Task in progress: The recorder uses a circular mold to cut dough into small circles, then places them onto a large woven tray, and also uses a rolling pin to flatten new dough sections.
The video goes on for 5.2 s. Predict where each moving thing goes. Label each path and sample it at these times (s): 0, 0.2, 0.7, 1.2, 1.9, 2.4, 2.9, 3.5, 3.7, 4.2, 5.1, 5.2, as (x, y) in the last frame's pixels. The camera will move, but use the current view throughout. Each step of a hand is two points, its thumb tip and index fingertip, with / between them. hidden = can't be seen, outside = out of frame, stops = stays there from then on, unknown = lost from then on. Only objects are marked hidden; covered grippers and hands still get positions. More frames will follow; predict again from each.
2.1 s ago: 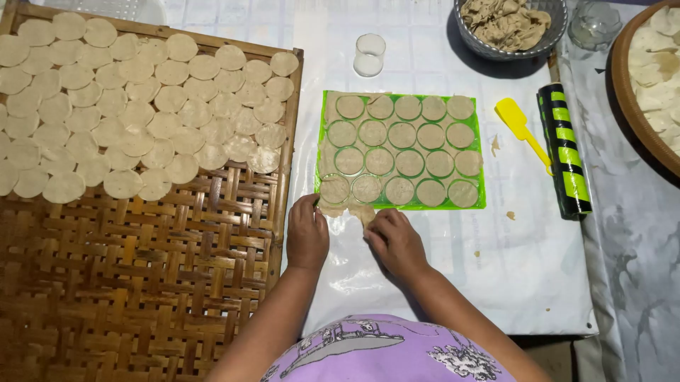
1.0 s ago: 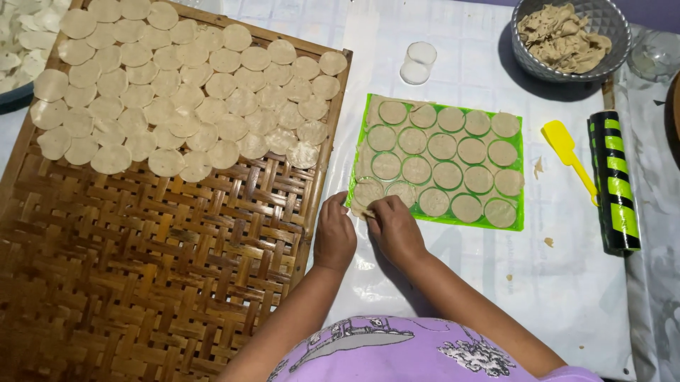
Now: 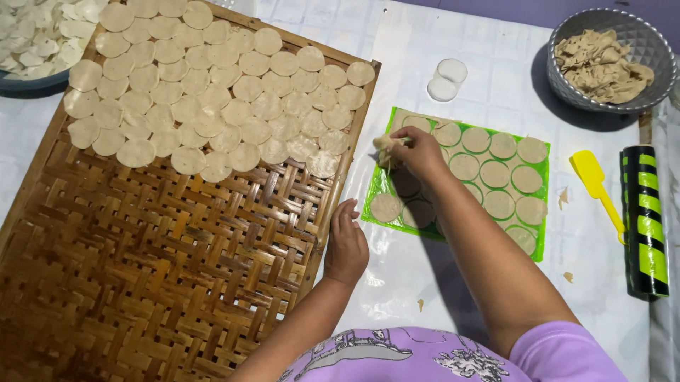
clump of dough scraps: (385, 147) (377, 149) (396, 110) (413, 97) (442, 107) (494, 97) (504, 97) stops
small wad of dough scraps: hidden hidden hidden hidden hidden hidden hidden hidden hidden (437, 179) (454, 186) (456, 187)
right hand: (386, 150)/(389, 140) (382, 158)/(381, 143) (406, 112)/(399, 105) (414, 105)/(416, 94) (444, 118)/(450, 106) (494, 116)/(503, 92) (427, 143)/(437, 143) (420, 168)/(420, 160) (416, 166)/(422, 164) (436, 178)/(439, 175) (406, 203)/(407, 199) (403, 202)/(407, 199)

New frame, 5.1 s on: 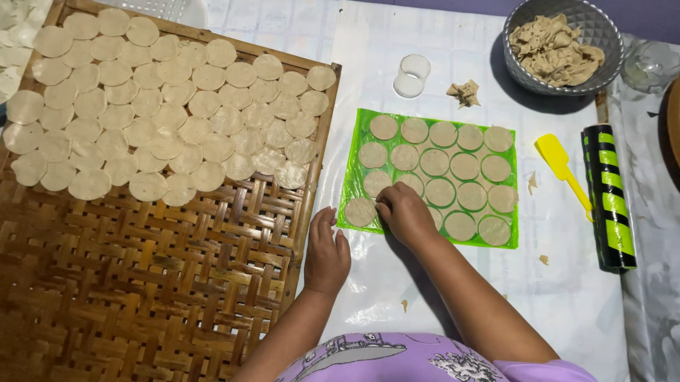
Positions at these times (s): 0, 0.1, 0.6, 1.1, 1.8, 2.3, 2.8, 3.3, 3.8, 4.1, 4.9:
small wad of dough scraps: (426, 186) (428, 186) (438, 189) hidden hidden (435, 173) (430, 164) (426, 157) (434, 139) (477, 94) hidden
right hand: (381, 207)/(382, 204) (378, 206)/(381, 203) (444, 184)/(438, 179) (412, 227)/(413, 220) (416, 212)/(422, 208) (441, 158)/(437, 155) (428, 183)/(433, 182) (428, 151)/(426, 149) (439, 139)/(441, 137) (489, 85)/(485, 90) (461, 143)/(465, 143)

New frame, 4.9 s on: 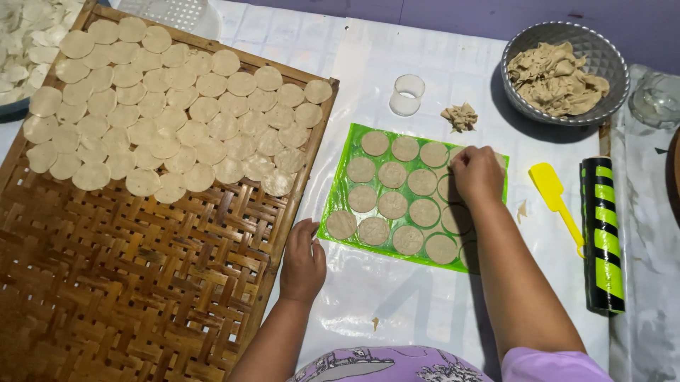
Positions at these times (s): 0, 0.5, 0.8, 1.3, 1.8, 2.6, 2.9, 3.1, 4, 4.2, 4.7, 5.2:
small wad of dough scraps: hidden hidden (446, 190) (466, 200) (486, 210) (505, 212) hidden hidden hidden hidden (478, 252) (484, 223)
right hand: (454, 164)/(459, 164) (441, 173)/(448, 175) (455, 189)/(448, 181) (471, 171)/(478, 175) (493, 206)/(487, 201) (501, 213)/(505, 202) (440, 199)/(439, 194) (433, 194)/(438, 194) (437, 229)/(442, 225) (437, 226)/(441, 228) (473, 256)/(474, 252) (462, 237)/(467, 237)

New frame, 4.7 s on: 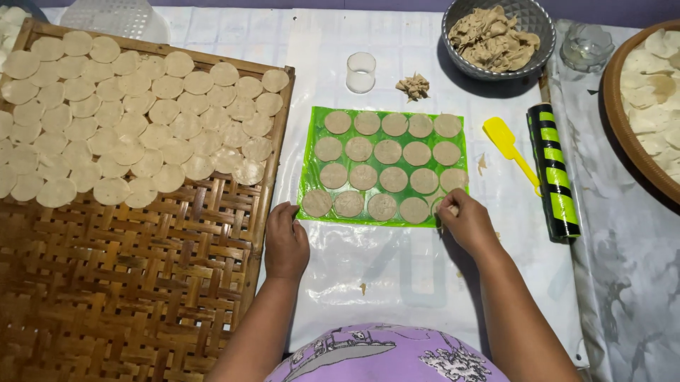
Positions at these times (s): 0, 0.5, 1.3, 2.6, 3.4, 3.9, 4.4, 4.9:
yellow spatula: (510, 152) (510, 152) (510, 152) (508, 180) (487, 245) (478, 234) (399, 249) (373, 251)
round dough disc: (446, 213) (446, 213) (446, 213) (446, 213) (446, 213) (448, 209) (361, 239) (289, 228)
small wad of dough scraps: (446, 210) (447, 183) (449, 144) hidden hidden hidden hidden hidden
left hand: (295, 224)/(298, 208) (295, 224)/(298, 208) (297, 225)/(300, 209) (299, 223)/(303, 209) (297, 224)/(301, 210) (294, 216)/(296, 207) (337, 223)/(359, 236) (285, 233)/(286, 227)
right hand: (441, 214)/(443, 210) (430, 200)/(436, 199) (458, 121)/(454, 127) (507, 202)/(508, 175) (476, 249)/(484, 231) (467, 240)/(475, 217) (395, 264)/(389, 237) (368, 263)/(366, 241)

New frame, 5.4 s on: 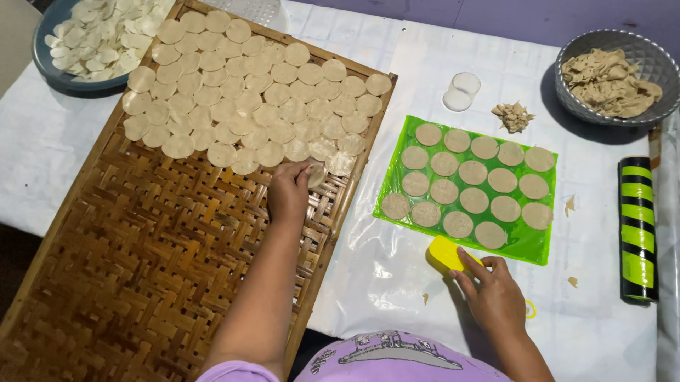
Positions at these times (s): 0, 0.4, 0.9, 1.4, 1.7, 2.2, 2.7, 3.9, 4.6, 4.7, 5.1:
yellow spatula: (467, 265) (473, 269) (564, 267) (568, 247) (543, 236) (442, 248) (441, 252) (539, 244) (527, 226) (515, 223) (440, 236)
round dough disc: (313, 175) (306, 169) stops
round dough disc: (537, 215) (537, 215) (537, 215) (538, 213) (519, 206) (389, 222) (288, 185) (273, 169) stops
round dough disc: (505, 208) (505, 208) (505, 208) (505, 208) (505, 208) (505, 208) (505, 208) (505, 208) (499, 200) (485, 198) (395, 218)
left hand: (305, 174)/(308, 168) (298, 161)/(296, 153) (297, 154)/(293, 149) (331, 175)/(329, 167) (397, 209)/(403, 202) (386, 215)/(385, 211) (279, 184)/(282, 177) (386, 235)/(391, 217) (380, 221)/(383, 211) (386, 216)/(391, 208) (392, 220)/(389, 213)
right hand: (455, 276)/(460, 255) (461, 281)/(466, 257) (541, 265)/(559, 256) (548, 245)/(565, 236) (528, 241)/(549, 222) (430, 260)/(434, 236) (432, 263)/(435, 241) (524, 246)/(530, 234) (514, 234)/(525, 216) (501, 231)/(513, 210) (428, 251)/(427, 229)

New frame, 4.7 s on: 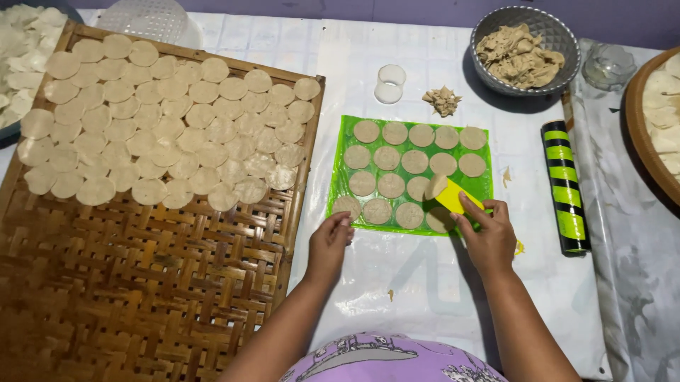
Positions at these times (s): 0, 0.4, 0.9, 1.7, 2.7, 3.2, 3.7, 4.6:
yellow spatula: (466, 206) (399, 233) (400, 237) (466, 218) (468, 188) (385, 237) (396, 237) (489, 180)
round dough disc: (436, 187) (355, 223) (285, 202) (274, 201) (266, 204) stops
round dough disc: (472, 164) (472, 164) (472, 164) (472, 164) (438, 163) (330, 225) (253, 220) (240, 211)
left hand: (344, 223)/(348, 214) (352, 226)/(349, 219) (287, 208)/(281, 202) (281, 209)/(268, 202) (317, 207)/(327, 199) (329, 222)/(327, 219) (243, 226)/(240, 222) (232, 212)/(219, 206)
right hand: (455, 217)/(462, 194) (391, 250)/(386, 229) (391, 250)/(390, 231) (453, 225)/(460, 211) (453, 198)/(460, 174) (377, 254)/(373, 235) (389, 250)/(389, 231) (473, 184)/(483, 174)

